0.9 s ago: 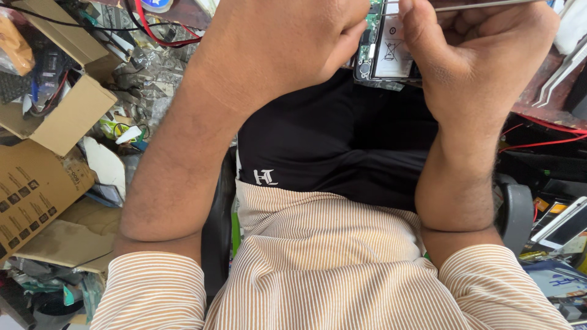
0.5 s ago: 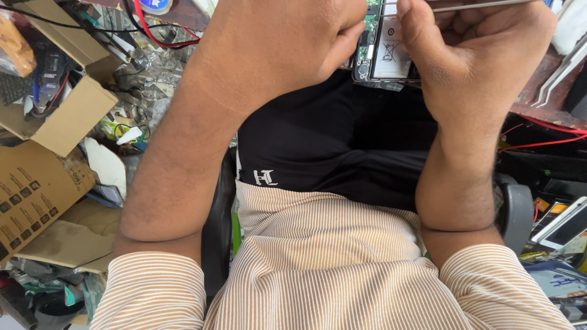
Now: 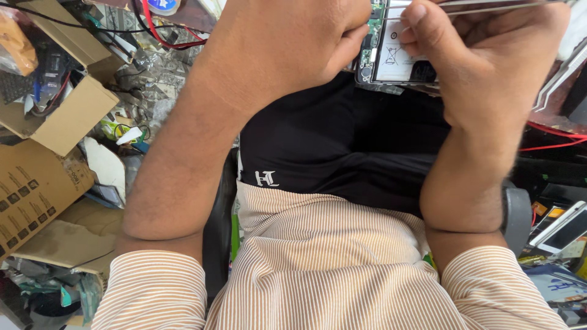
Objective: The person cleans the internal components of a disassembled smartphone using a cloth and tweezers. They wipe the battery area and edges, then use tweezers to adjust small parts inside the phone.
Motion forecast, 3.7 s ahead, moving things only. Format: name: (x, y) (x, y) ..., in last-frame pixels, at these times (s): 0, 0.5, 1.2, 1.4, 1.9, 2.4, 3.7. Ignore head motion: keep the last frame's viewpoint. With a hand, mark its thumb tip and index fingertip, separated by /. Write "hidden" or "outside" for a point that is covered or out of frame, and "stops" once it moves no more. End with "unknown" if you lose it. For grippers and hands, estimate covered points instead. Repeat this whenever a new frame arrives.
long straight metal tweezers: (486, 6) (433, 1) outside outside hidden hidden hidden
left hand: (360, 28)/(333, 27) (359, 27)/(339, 20) (361, 25)/(335, 25) (360, 23)/(336, 23) (362, 27)/(340, 22) (364, 27)/(345, 21) (360, 24)/(347, 13)
right hand: (431, 15)/(424, 19) (428, 4)/(424, 1) (424, 14)/(427, 3) (422, 13)/outside (419, 8)/(421, 3) (421, 12)/(424, 6) (415, 3)/(415, 11)

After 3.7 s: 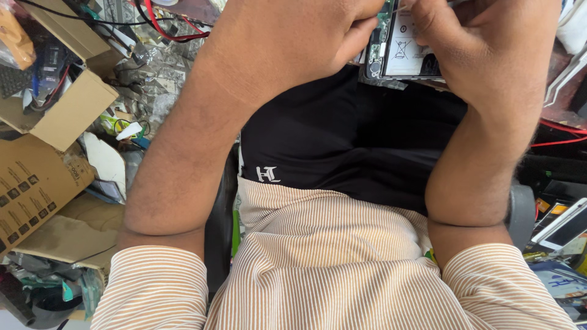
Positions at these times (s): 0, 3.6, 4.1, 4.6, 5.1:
opened smartphone with white battery: (426, 41) (427, 42) (448, 47) (472, 54) (498, 61)

